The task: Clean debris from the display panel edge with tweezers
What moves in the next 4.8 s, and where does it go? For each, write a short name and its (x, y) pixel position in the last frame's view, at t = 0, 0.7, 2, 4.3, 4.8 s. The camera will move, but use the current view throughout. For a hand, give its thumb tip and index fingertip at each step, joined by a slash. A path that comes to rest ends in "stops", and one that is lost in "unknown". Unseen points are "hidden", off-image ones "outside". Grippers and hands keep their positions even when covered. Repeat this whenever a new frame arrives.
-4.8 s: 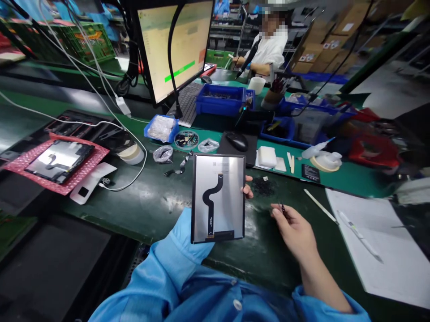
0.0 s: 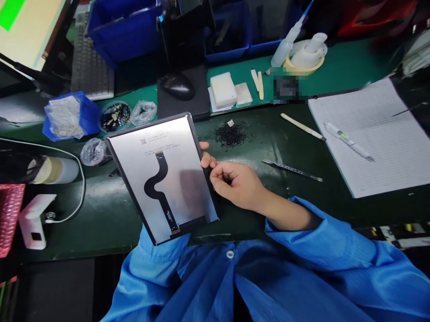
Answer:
right hand: (213, 183)/(216, 186) (211, 176)/(213, 180) (210, 175)/(210, 180) (209, 182)/(206, 185) (208, 182)/(205, 185)

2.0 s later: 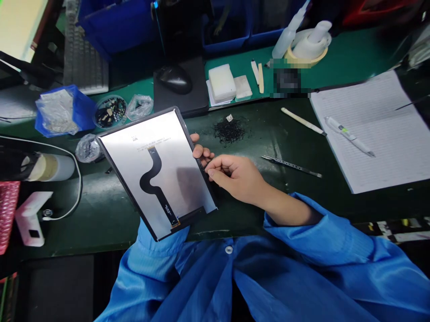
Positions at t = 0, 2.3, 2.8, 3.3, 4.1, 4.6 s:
display panel with black flex cable: (159, 173) hidden (155, 171) (153, 172) (139, 173) (146, 174)
right hand: (208, 171)/(207, 176) (206, 178)/(204, 181) (206, 179)/(203, 182) (206, 180)/(203, 183) (210, 181)/(209, 183) (244, 156)/(246, 150)

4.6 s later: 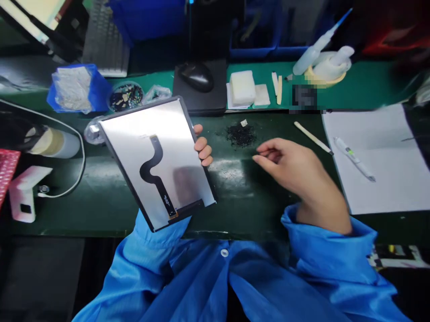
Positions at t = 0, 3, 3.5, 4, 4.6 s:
display panel with black flex cable: (159, 163) (164, 158) (166, 160) stops
left hand: (180, 129)/(198, 131) (169, 130)/(208, 134) unknown
right hand: (255, 161)/(258, 156) (215, 187)/(212, 187) (217, 186)/(209, 182) (217, 184)/(207, 181) (217, 183)/(211, 183)

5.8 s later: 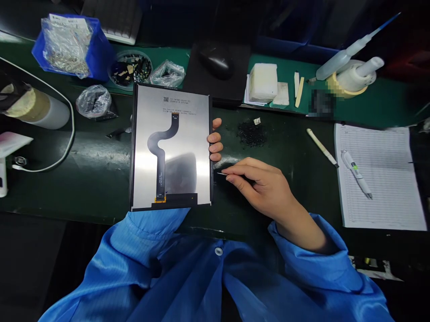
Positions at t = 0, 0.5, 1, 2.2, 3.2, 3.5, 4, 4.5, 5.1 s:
right hand: (228, 177)/(220, 174) (226, 179)/(218, 174) (226, 179)/(218, 176) (226, 179)/(218, 176) (225, 179)/(219, 176) (224, 180)/(219, 178) (226, 180)/(219, 179) (223, 183)/(217, 180) (223, 185)/(217, 181)

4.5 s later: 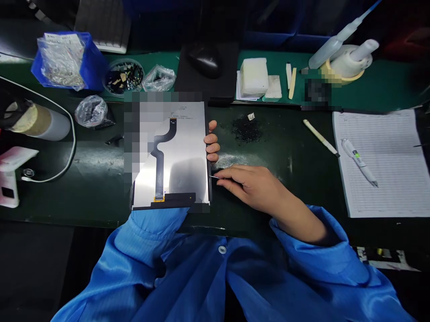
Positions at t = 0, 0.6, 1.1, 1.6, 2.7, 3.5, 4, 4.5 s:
metal tweezers: (236, 182) (236, 182) (237, 180) (236, 182) (244, 177) (261, 175) (271, 175) (271, 175)
left hand: (194, 124)/(215, 121) (196, 126)/(216, 123) (193, 124)/(216, 123) (195, 126)/(218, 122) (190, 121)/(216, 120) (173, 118)/(213, 121) (161, 119)/(212, 120) (158, 124)/(212, 121)
right hand: (219, 181)/(213, 179) (218, 183)/(213, 180) (219, 181)/(214, 177) (220, 181)/(213, 175) (226, 173)/(221, 170) (222, 174)/(214, 169) (217, 182)/(210, 185) (218, 180)/(209, 181)

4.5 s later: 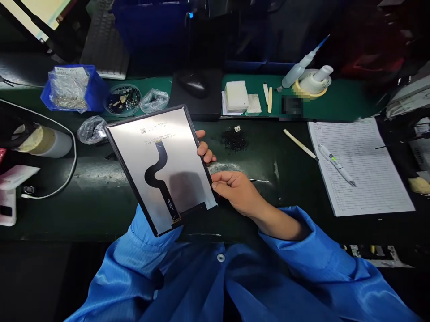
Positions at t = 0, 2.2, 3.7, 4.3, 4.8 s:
right hand: (210, 186)/(203, 188) (215, 185)/(208, 190) (213, 187)/(212, 193) stops

